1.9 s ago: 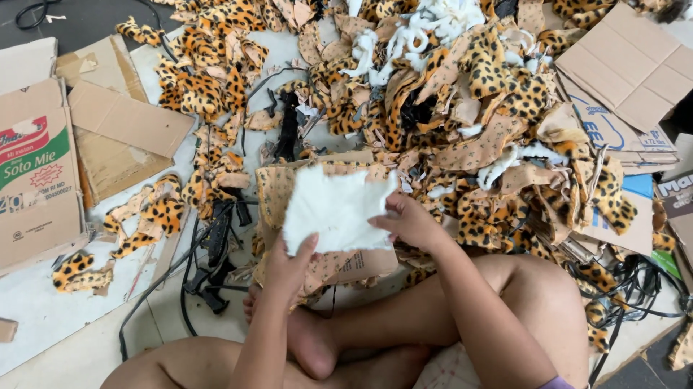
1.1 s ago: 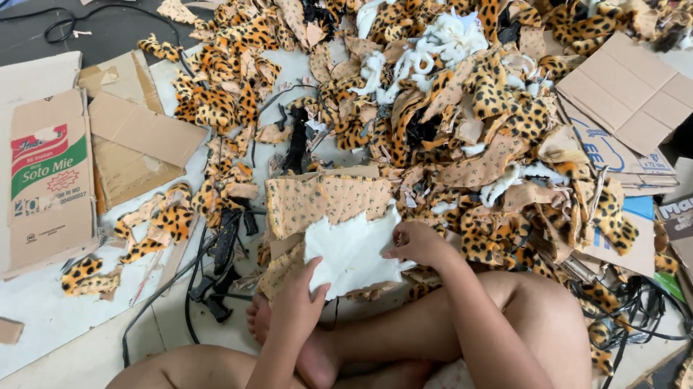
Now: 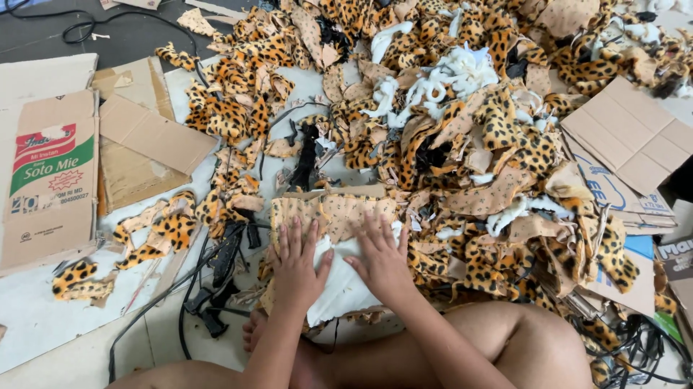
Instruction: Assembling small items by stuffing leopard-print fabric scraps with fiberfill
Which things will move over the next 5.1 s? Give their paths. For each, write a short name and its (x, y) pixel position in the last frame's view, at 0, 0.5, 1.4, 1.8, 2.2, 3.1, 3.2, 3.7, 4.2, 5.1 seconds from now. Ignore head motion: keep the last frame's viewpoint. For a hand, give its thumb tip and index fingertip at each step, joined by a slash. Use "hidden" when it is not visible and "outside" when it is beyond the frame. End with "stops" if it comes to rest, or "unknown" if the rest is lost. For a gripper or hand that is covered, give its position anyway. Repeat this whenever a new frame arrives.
left hand: (331, 252)/(314, 220) (321, 244)/(303, 214) (281, 252)/(269, 237) (309, 239)/(305, 221) (322, 235)/(310, 211) (334, 269)/(323, 242) (332, 268)/(320, 241) (338, 263)/(322, 232) (338, 260)/(321, 228) (332, 258)/(317, 222)
right hand: (340, 254)/(349, 222) (324, 247)/(339, 216) (314, 233)/(337, 202) (325, 252)/(343, 217) (322, 269)/(338, 227) (363, 295)/(367, 288) (363, 292)/(367, 288) (361, 279)/(362, 266) (373, 234)/(380, 236) (341, 252)/(358, 218)

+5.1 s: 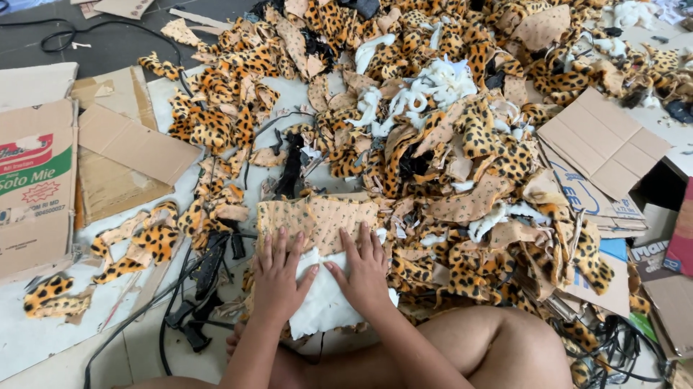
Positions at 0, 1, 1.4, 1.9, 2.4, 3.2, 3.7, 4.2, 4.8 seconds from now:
long curved leopard fabric strip: (471, 202) (471, 202) (471, 202) (471, 202) (471, 202) (471, 202) (471, 202) (471, 202) (485, 195)
left hand: (316, 268)/(301, 233) (327, 263)/(325, 229) (327, 260)/(325, 229) (429, 343)/(406, 273) (322, 241)/(304, 211) (324, 244)/(303, 216) (457, 269)/(456, 244) (469, 236)/(456, 220) (470, 208)/(477, 196)
right hand: (325, 262)/(342, 228) (333, 259)/(332, 229) (331, 256)/(334, 227) (331, 259)/(335, 230) (329, 258)/(335, 229) (331, 259)/(339, 232) (453, 248)/(451, 245) (475, 245)/(491, 222) (472, 239)/(476, 232)

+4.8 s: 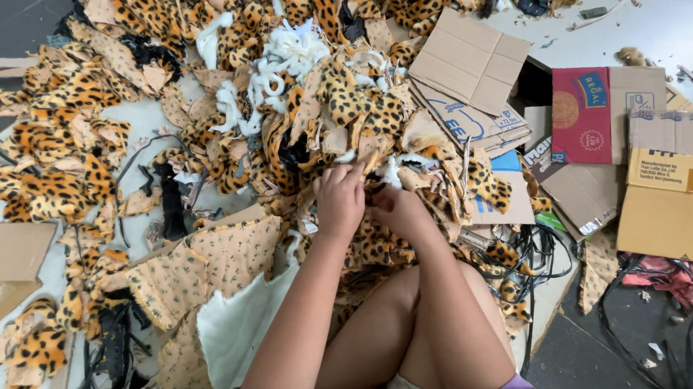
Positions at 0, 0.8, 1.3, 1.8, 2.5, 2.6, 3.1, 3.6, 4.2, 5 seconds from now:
long curved leopard fabric strip: (368, 164) (303, 281) (232, 325) (183, 317) (169, 319) (185, 318) (172, 338) (178, 342) (194, 338) (198, 333)
left hand: (359, 183)/(361, 167) (310, 308)/(284, 276) (196, 370)/(203, 359) (94, 339)/(96, 314) (161, 323)/(173, 317) (163, 327)/(160, 320) (159, 342)/(142, 328) (166, 341)/(156, 330) (201, 309)/(160, 289) (212, 304)/(188, 276)
right hand: (368, 215)/(373, 205) (284, 274)/(270, 250) (248, 286)/(243, 266) (238, 282)/(243, 269) (204, 325)/(207, 323) (216, 320)/(224, 303) (231, 310)/(238, 306) (233, 312)/(231, 306) (233, 306)/(238, 298) (214, 328)/(214, 283)

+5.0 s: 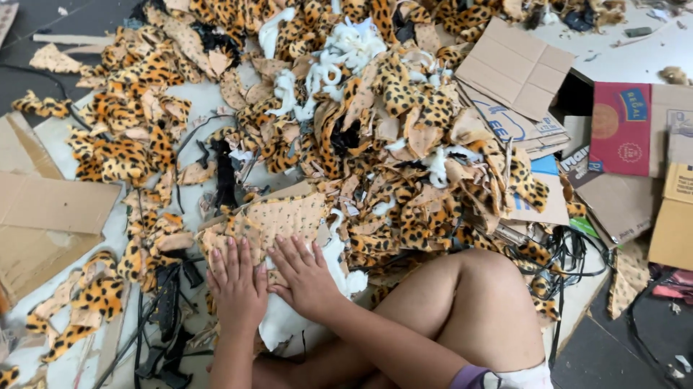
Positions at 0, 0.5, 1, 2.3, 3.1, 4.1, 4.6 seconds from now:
small rounded leopard fabric scrap: hidden hidden hidden (320, 308) (259, 267) (255, 219) (259, 217)
left hand: (264, 268)/(244, 241) (263, 266)/(245, 239) (388, 187)/(378, 166) (315, 285)/(314, 288) (245, 274)/(240, 272) (233, 224)/(232, 224) (271, 239)/(252, 217)
right hand: (269, 287)/(269, 249) (270, 289)/(271, 249) (407, 168)/(407, 151) (318, 299)/(313, 292) (293, 257)/(287, 256) (288, 215)/(276, 209) (299, 213)/(286, 211)

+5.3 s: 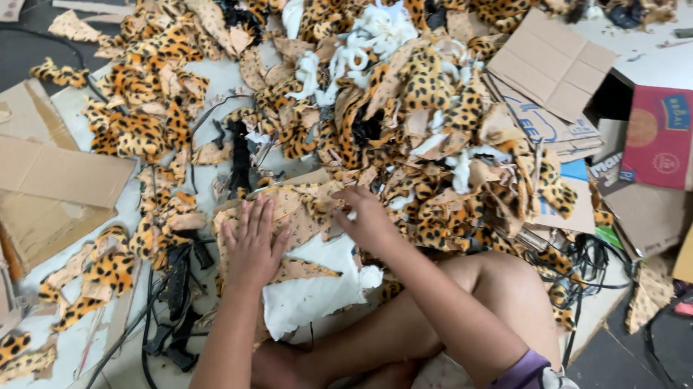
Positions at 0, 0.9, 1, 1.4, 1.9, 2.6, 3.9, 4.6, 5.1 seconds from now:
plain beige fabric piece: (501, 124) (501, 124) (501, 124) (501, 124) (501, 127) (336, 236) (314, 195) stops
left hand: (289, 231)/(271, 202) (282, 225)/(270, 198) (274, 213)/(266, 185) (451, 167)/(444, 138) (491, 144)/(485, 133) (317, 226)/(294, 219) (322, 213)/(304, 188) (300, 218)/(290, 190) (296, 235)/(273, 205)
right hand: (335, 214)/(331, 197) (284, 251)/(281, 216) (311, 227)/(308, 192) (478, 146)/(496, 125) (495, 142)/(504, 134) (352, 211)/(358, 191) (335, 206)/(328, 185) (316, 223)/(314, 192) (301, 245)/(303, 205)

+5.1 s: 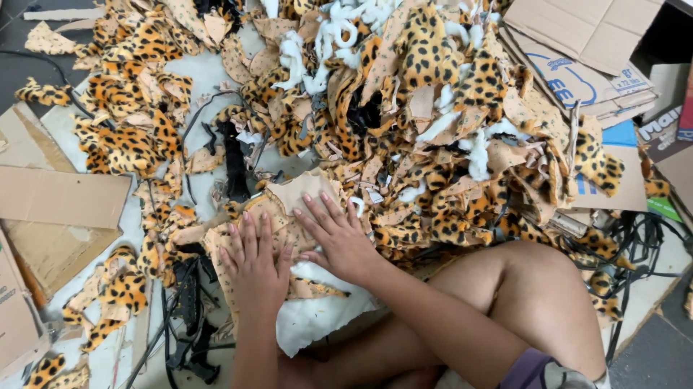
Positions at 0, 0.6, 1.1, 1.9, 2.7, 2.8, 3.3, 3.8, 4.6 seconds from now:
forked leopard fabric scrap: hidden hidden (508, 155) (349, 212) (336, 238) (329, 248) (311, 260) (316, 245) (320, 237)
left hand: (291, 246)/(263, 216) (425, 207)/(401, 160) (505, 193)/(501, 152) (338, 231)/(331, 218) (342, 289)/(325, 277) (327, 294)/(310, 240) (272, 261)/(286, 248) (315, 270)/(278, 246) (299, 263)/(281, 240)
right hand: (298, 256)/(295, 211) (422, 184)/(418, 136) (512, 162)/(511, 152) (358, 244)/(354, 243) (344, 234)/(324, 212) (338, 250)/(311, 227) (325, 259)/(310, 236) (335, 235)/(332, 222) (340, 226)/(343, 214)

